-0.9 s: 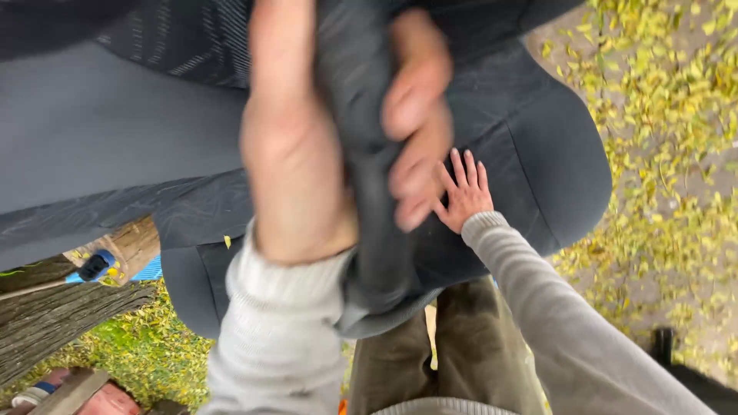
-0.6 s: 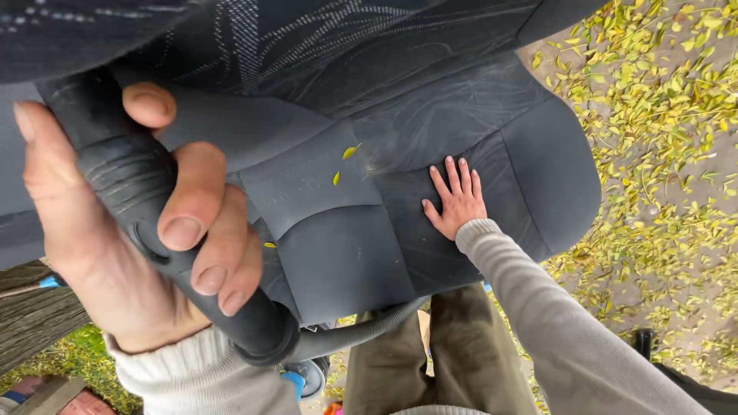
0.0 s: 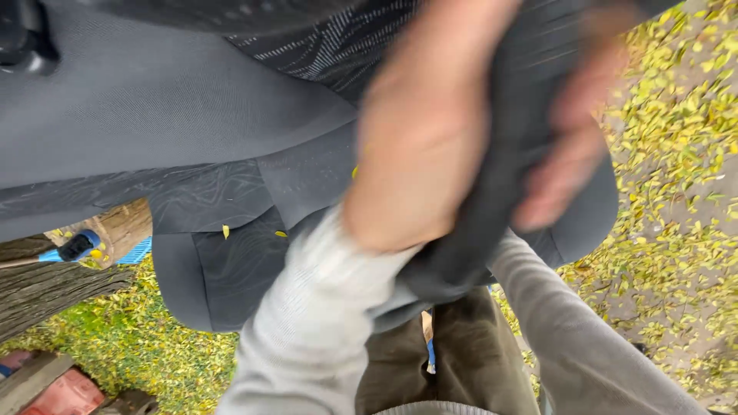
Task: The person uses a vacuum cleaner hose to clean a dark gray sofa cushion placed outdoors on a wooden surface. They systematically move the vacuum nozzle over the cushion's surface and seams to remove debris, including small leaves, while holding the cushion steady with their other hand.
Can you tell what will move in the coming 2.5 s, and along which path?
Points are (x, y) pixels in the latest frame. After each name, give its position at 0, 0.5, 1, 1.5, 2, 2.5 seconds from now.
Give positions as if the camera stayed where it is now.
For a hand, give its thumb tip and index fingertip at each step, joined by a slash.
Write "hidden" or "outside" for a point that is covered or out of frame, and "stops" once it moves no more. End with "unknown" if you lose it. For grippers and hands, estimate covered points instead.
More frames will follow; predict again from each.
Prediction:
black vacuum hose handle with nozzle: (515, 133) (307, 201) (458, 171) (389, 193) (308, 219) (348, 216)
left hand: outside/(588, 68) (158, 70)/(281, 82) (286, 21)/(426, 59) (301, 94)/(416, 94) (197, 141)/(302, 118) (237, 100)/(343, 137)
right hand: (359, 162)/(377, 107) (439, 191)/(452, 154) (460, 199)/(465, 173) (459, 198)/(466, 161) (457, 210)/(466, 166) (450, 202)/(465, 165)

